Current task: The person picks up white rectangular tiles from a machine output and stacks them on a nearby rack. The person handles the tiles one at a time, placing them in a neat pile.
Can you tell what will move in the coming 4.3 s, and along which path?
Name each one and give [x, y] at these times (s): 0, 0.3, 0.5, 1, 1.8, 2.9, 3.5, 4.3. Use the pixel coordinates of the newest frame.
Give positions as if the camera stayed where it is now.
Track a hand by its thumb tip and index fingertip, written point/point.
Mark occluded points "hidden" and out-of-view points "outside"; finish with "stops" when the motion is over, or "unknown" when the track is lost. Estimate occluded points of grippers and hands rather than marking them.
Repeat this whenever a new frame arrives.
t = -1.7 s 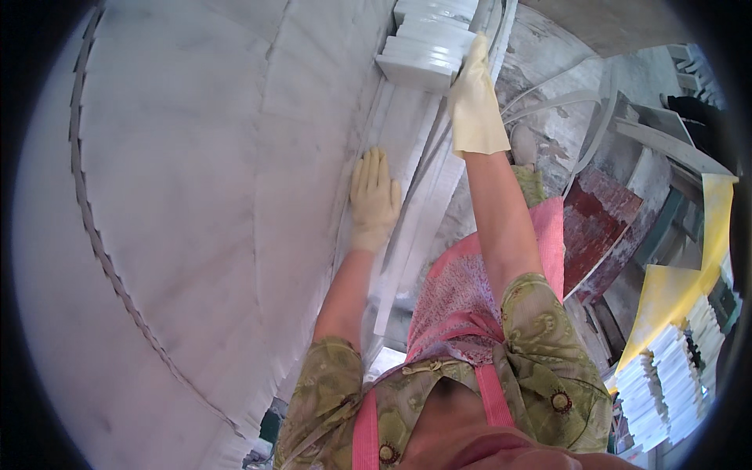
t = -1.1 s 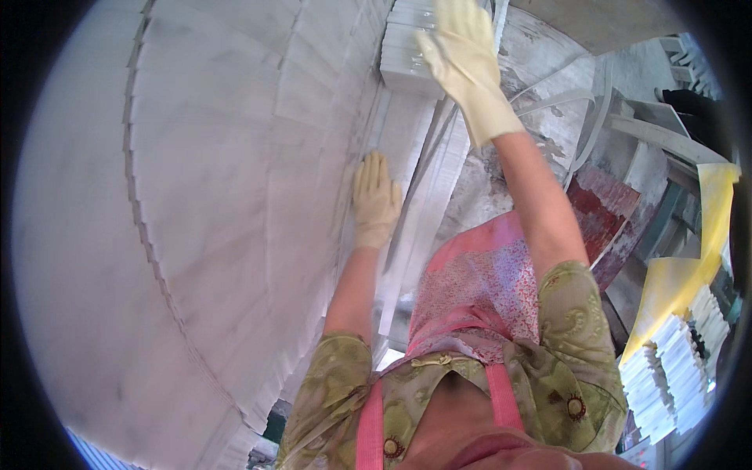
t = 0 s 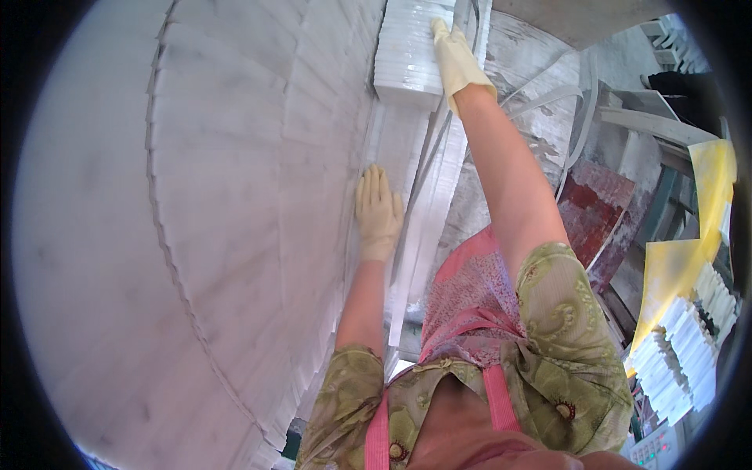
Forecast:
left hand: [396, 194]/[380, 170] [396, 194]/[379, 170] [395, 195]/[379, 170] [396, 195]/[380, 171] [396, 193]/[380, 170] [396, 195]/[380, 171] [376, 173]/[368, 149] [566, 393]/[559, 389]
right hand: [440, 22]/[450, 26] [449, 8]/[439, 17] outside/[438, 2] outside [445, 67]/[448, 51] [399, 50]/[401, 15] [532, 356]/[529, 351] [516, 397]/[508, 397]

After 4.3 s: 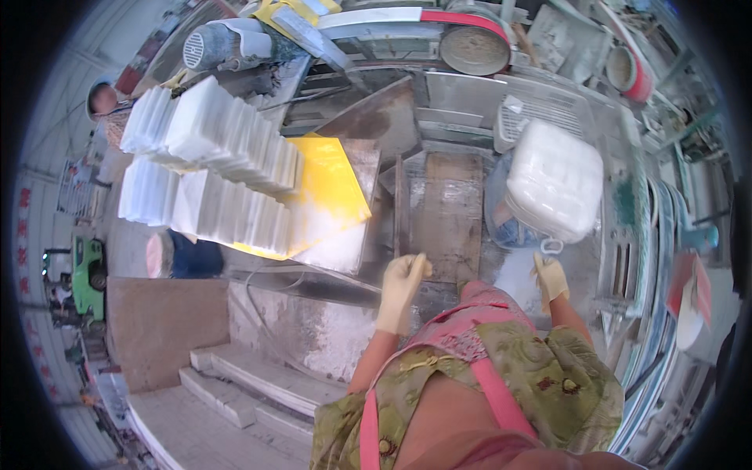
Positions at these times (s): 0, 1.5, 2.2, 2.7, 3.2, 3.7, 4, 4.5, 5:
white rectangular tile: hidden [420, 19] [420, 19] [416, 22] [402, 15] [392, 20] [395, 17] [332, 100] [319, 188]
left hand: [422, 260]/[427, 270] [363, 77]/[367, 79] [383, 73]/[386, 75] [379, 73]/[383, 75] [380, 72]/[382, 76] [380, 94]/[385, 97] [384, 112]/[385, 115] [342, 148]/[346, 155] [321, 186]/[319, 199]
right hand: [531, 258]/[533, 271] [456, 30]/[433, 15] [444, 32]/[421, 20] [429, 37]/[407, 25] [426, 28]/[410, 16] [409, 34]/[388, 21] [401, 27]/[387, 19] [330, 103]/[329, 114] [351, 184]/[338, 188]

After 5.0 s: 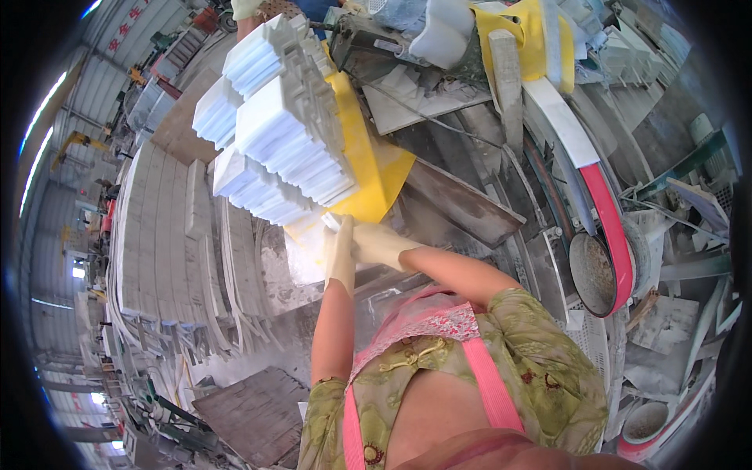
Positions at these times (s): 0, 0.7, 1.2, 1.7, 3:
white rectangular tile: [335, 224] [331, 240] [327, 247] [325, 243] [333, 239]
white rectangular tile: [582, 150] [582, 150] [553, 97] [575, 136] [589, 171]
left hand: [346, 218]/[343, 218] [324, 227]/[314, 223] [323, 235]/[311, 231] [323, 231]/[311, 228] [328, 223]/[317, 221]
right hand: [352, 249]/[350, 236] [574, 129]/[575, 123] [519, 98]/[527, 82] [537, 132]/[547, 111] [584, 193]/[586, 159]

